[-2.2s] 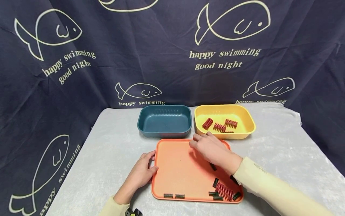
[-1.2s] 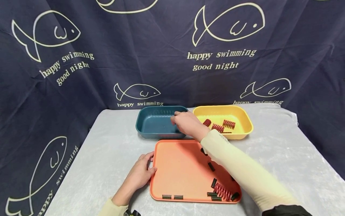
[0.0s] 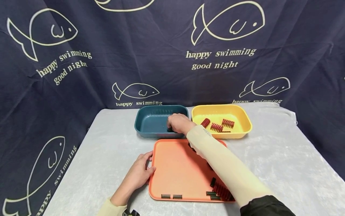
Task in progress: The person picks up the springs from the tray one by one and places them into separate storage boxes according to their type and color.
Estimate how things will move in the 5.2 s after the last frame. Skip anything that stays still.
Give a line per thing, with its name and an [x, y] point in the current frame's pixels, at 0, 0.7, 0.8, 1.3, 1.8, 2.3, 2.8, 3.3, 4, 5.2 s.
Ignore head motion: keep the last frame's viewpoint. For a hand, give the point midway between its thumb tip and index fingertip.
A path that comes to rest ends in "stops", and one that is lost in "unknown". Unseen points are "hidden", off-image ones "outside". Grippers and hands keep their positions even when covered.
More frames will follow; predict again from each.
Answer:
right hand: [176, 128] [184, 129] [187, 130] [194, 141] [201, 148] [206, 151] [208, 150] [206, 151] [189, 127] [177, 126]

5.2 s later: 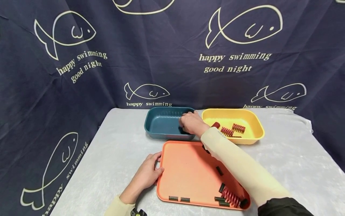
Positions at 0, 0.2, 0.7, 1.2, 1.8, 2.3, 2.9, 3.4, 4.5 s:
right hand: [187, 128] [188, 127] [196, 132] [206, 147] [213, 166] [218, 173] [219, 171] [214, 156] [188, 124]

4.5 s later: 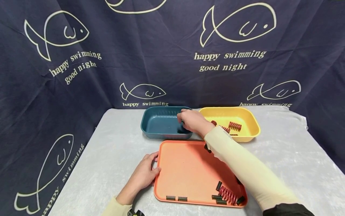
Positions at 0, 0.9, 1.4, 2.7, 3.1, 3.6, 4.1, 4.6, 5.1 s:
large red spring: [228, 195] [228, 195] [228, 195] [228, 195] hidden hidden hidden [217, 163] [224, 127]
right hand: [184, 123] [180, 126] [182, 125] [214, 177] [221, 194] [225, 197] [221, 190] [222, 167] [230, 133]

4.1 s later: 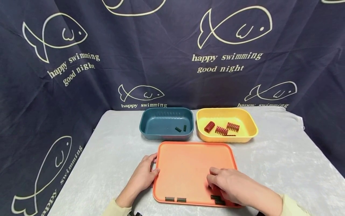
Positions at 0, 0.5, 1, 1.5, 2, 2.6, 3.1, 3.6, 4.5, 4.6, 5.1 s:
large red spring: hidden [215, 163] [222, 127] [229, 126] [231, 128] [233, 130] [236, 132] stops
small dark green spring: [237, 180] [237, 180] [237, 180] [237, 180] [237, 180] [237, 180] [237, 180] [237, 180] [230, 167] [226, 160] [207, 132]
right hand: [220, 190] [220, 168] [228, 133] [233, 128] [235, 130] [232, 131] [227, 167] [236, 183] [233, 172] [230, 165] [209, 135]

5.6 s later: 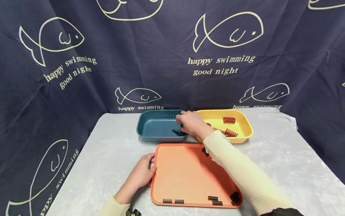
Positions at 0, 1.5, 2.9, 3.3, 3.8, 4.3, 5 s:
small dark green spring: [182, 125] hidden [173, 126] stops
small dark green spring: [167, 201] [167, 201] [166, 202] [167, 199] [172, 169] [176, 130] hidden
right hand: [183, 127] [175, 131] [170, 199] [169, 197] [176, 168] [180, 131] [180, 126]

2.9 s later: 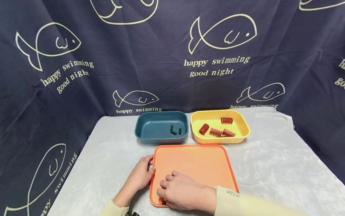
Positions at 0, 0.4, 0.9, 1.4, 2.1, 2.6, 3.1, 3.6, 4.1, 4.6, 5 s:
small dark green spring: [164, 203] [166, 200] [170, 170] [173, 131] hidden hidden hidden hidden [174, 125] stops
right hand: [168, 200] [168, 199] [174, 169] [178, 132] [178, 127] [179, 127] [178, 127] [178, 129] [175, 149] [173, 186] [178, 200]

